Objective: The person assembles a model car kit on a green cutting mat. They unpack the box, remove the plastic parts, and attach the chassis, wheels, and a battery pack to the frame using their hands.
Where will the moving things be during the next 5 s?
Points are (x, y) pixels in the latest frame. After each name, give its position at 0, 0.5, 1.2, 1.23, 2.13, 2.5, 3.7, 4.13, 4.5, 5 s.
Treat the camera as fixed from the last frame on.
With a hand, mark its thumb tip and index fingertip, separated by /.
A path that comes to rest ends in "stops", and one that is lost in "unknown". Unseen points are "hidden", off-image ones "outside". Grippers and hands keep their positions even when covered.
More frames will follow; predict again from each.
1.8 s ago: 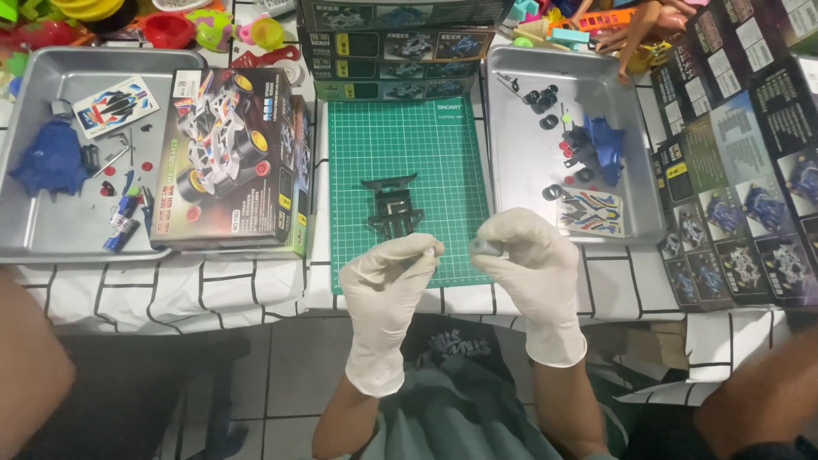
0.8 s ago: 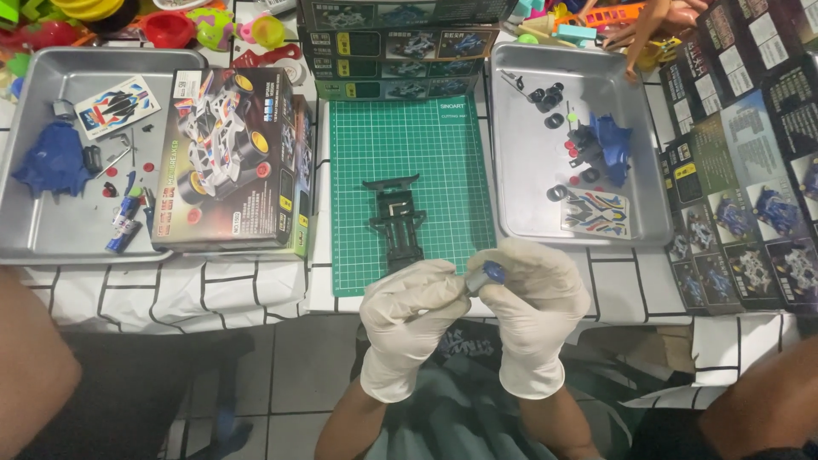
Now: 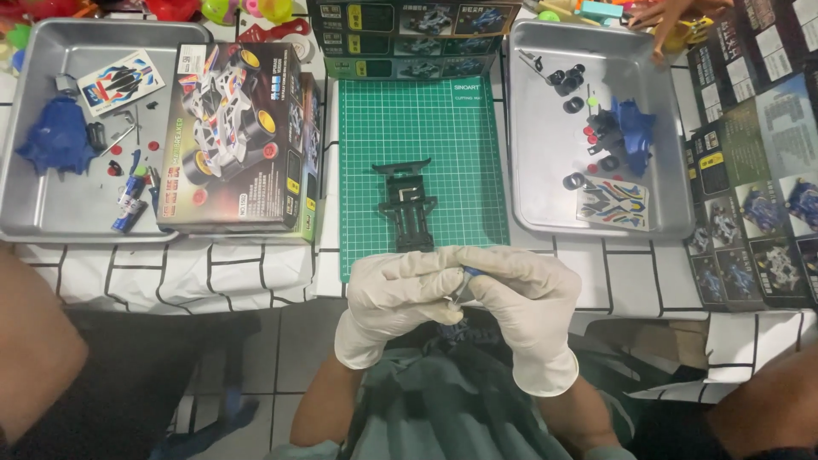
small silver motor with blue cap: (465, 280) (458, 185) (463, 188) (463, 191) (456, 194) (455, 188) (414, 186) (410, 188) stops
left hand: (465, 305)/(463, 271) (451, 225)/(450, 183) (438, 220)/(454, 174) (437, 224)/(453, 179) (442, 213)/(448, 192) (447, 213)/(443, 174) (416, 205)/(395, 159) (421, 222)/(399, 169) stops
right hand: (455, 278)/(466, 253) (454, 186)/(452, 165) (461, 192)/(464, 173) (461, 195)/(465, 176) (457, 200)/(459, 179) (456, 201)/(462, 181) (425, 191)/(408, 169) (420, 200)/(407, 185) (418, 197)/(407, 188) (448, 186)/(409, 180)

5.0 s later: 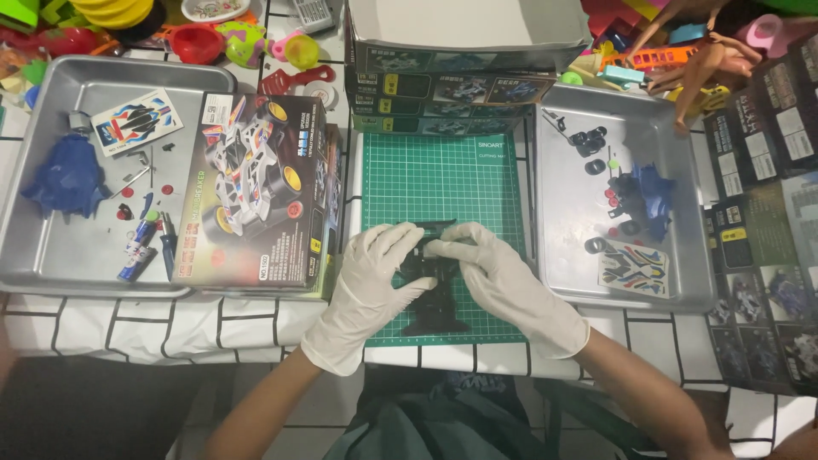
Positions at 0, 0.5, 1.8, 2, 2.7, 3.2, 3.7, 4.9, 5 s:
left hand: (440, 285)/(421, 233) (428, 276)/(432, 245) (434, 270)/(438, 239) (421, 284)/(422, 240) (417, 348)/(407, 287) (419, 345)/(407, 289) (423, 347)/(410, 291) (432, 319)/(430, 317) (432, 320)/(429, 316)
right hand: (469, 257)/(429, 246) (469, 267)/(433, 251) (617, 211)/(600, 196) (649, 204)/(637, 183) (656, 253)/(640, 226) (668, 232)/(638, 221) (595, 142)/(574, 124) (452, 314)/(438, 308) (452, 315)/(438, 304)

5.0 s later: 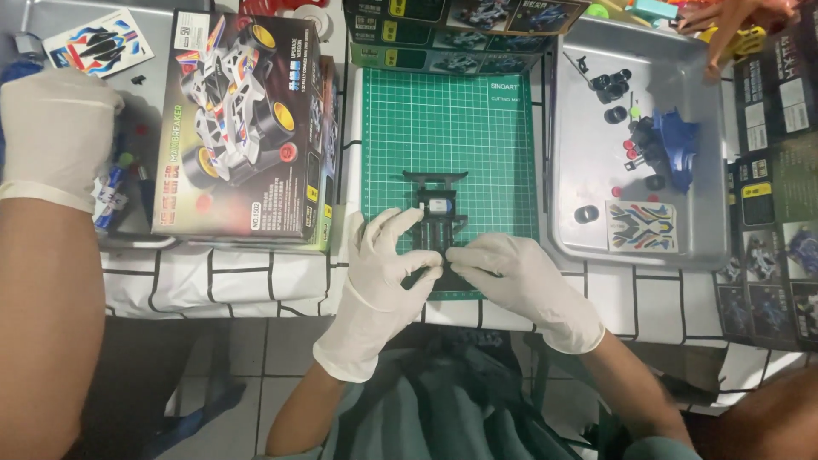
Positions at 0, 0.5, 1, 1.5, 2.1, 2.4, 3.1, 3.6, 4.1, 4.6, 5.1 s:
blue and white AA battery: (112, 185) (112, 185) (112, 185) (112, 185) (112, 185) (112, 185) (112, 185) (112, 185) (112, 185) (53, 163) (217, 260)
blue and white AA battery: (107, 212) (107, 212) (107, 212) (107, 212) (107, 212) (107, 212) hidden hidden hidden hidden (230, 281)
left hand: (441, 271)/(439, 268) (438, 269)/(437, 264) (440, 267)/(438, 265) (437, 268)/(436, 261) (442, 269)/(439, 267) (438, 266)/(439, 257) (92, 225)/(89, 218) (131, 195)/(124, 187) (115, 198)/(121, 198) (78, 175)/(80, 184) (251, 269)/(240, 240)
right hand: (463, 267)/(448, 256) (475, 274)/(451, 265) (476, 265)/(449, 260) (478, 268)/(449, 264) (515, 269)/(491, 255) (523, 274)/(499, 260) (514, 282)/(497, 267) (517, 283)/(501, 268) stops

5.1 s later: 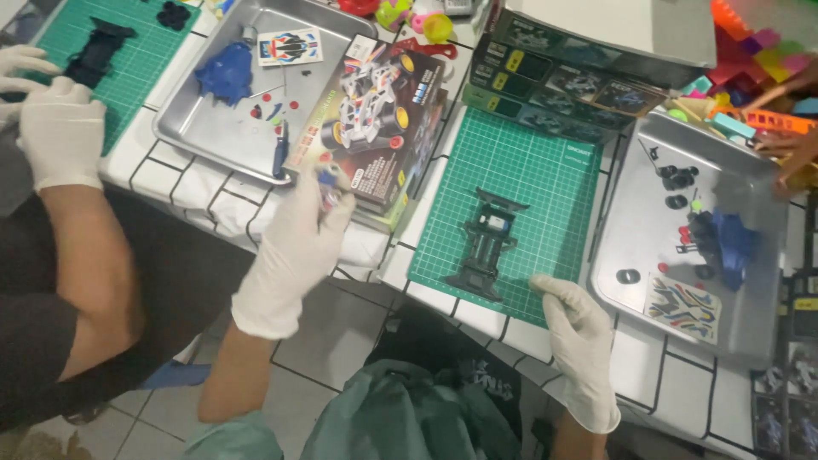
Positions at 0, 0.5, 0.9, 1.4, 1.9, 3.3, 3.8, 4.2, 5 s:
blue and white AA battery: (327, 180) (525, 309) (560, 295) (532, 241) (503, 252) (497, 263) stops
blue and white AA battery: (329, 199) (398, 251) (448, 288) hidden hidden hidden hidden hidden hidden
left hand: (345, 196)/(344, 176) (519, 317)/(514, 317) (449, 280)/(460, 277) (488, 268)/(466, 259) (496, 280)/(468, 249) (495, 276)/(482, 263) (496, 284)/(481, 261) (496, 287)/(480, 259) (497, 291)/(481, 258)
right hand: (548, 296)/(534, 282) (533, 319)/(529, 294) (571, 285)/(562, 262) (529, 236)/(533, 223) (512, 238)/(510, 218) (498, 257)/(499, 227) (493, 252)/(498, 225) (493, 252)/(499, 226) (497, 254)/(502, 232)

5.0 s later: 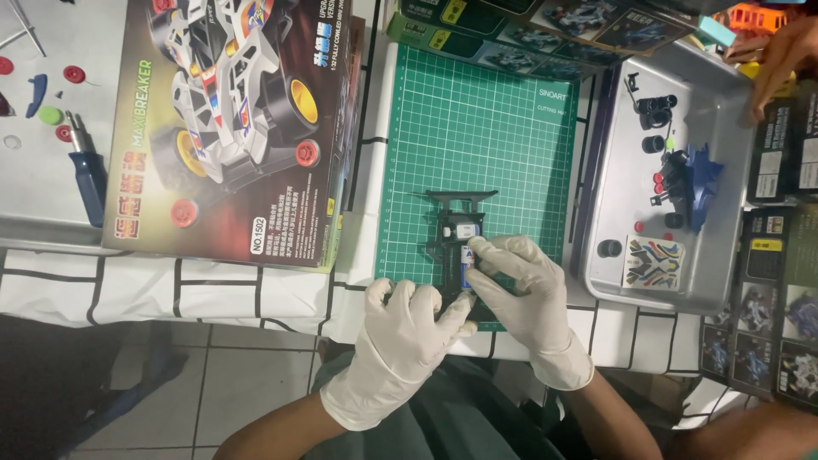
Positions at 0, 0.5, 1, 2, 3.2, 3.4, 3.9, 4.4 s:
black model car chassis: (456, 257) (456, 257) (456, 257) (456, 257) (456, 257) (454, 283) (471, 289) (444, 262)
small silver motor with blue cap: (467, 230) (467, 230) (467, 230) (467, 230) (467, 230) (463, 254) (455, 311) (438, 286)
blue and white AA battery: (467, 268) (465, 267) (461, 267) (461, 267) (461, 267) (464, 278) (469, 283) (440, 256)
blue and white AA battery: hidden hidden (502, 383) hidden (488, 316) (472, 300) (495, 299) (461, 263)
left hand: (478, 318)/(459, 297) (470, 310)/(459, 305) (485, 309)/(462, 338) (459, 329)/(433, 310) (501, 360)/(487, 341) (467, 327)/(465, 265) (485, 285)/(467, 282) (435, 237)/(432, 258)
right hand: (469, 271)/(476, 249) (487, 269)/(470, 255) (478, 390)/(481, 368) (483, 300)/(478, 294) (513, 332)/(552, 307) (504, 318)/(519, 297) (540, 261)/(542, 243) (470, 274)/(480, 228)

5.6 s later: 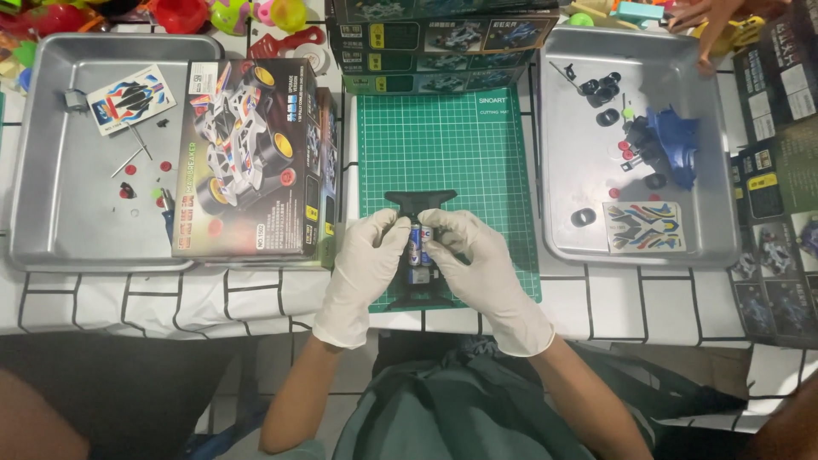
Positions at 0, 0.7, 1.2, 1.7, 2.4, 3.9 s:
black model car chassis: (421, 250) (416, 246) (413, 243) (404, 248) (414, 246) (429, 239)
blue and white AA battery: (426, 245) (422, 240) (420, 234) (403, 243) (412, 245) (440, 248)
left hand: (404, 229)/(408, 230) (398, 228)/(402, 226) (397, 222)/(401, 221) (390, 224)/(399, 232) (399, 218)/(406, 221) (439, 264)/(441, 236)
right hand: (432, 245)/(425, 222) (437, 239)/(445, 197) (419, 253)/(421, 208) (415, 262)/(392, 209) (419, 250)/(405, 227) (480, 257)/(471, 231)

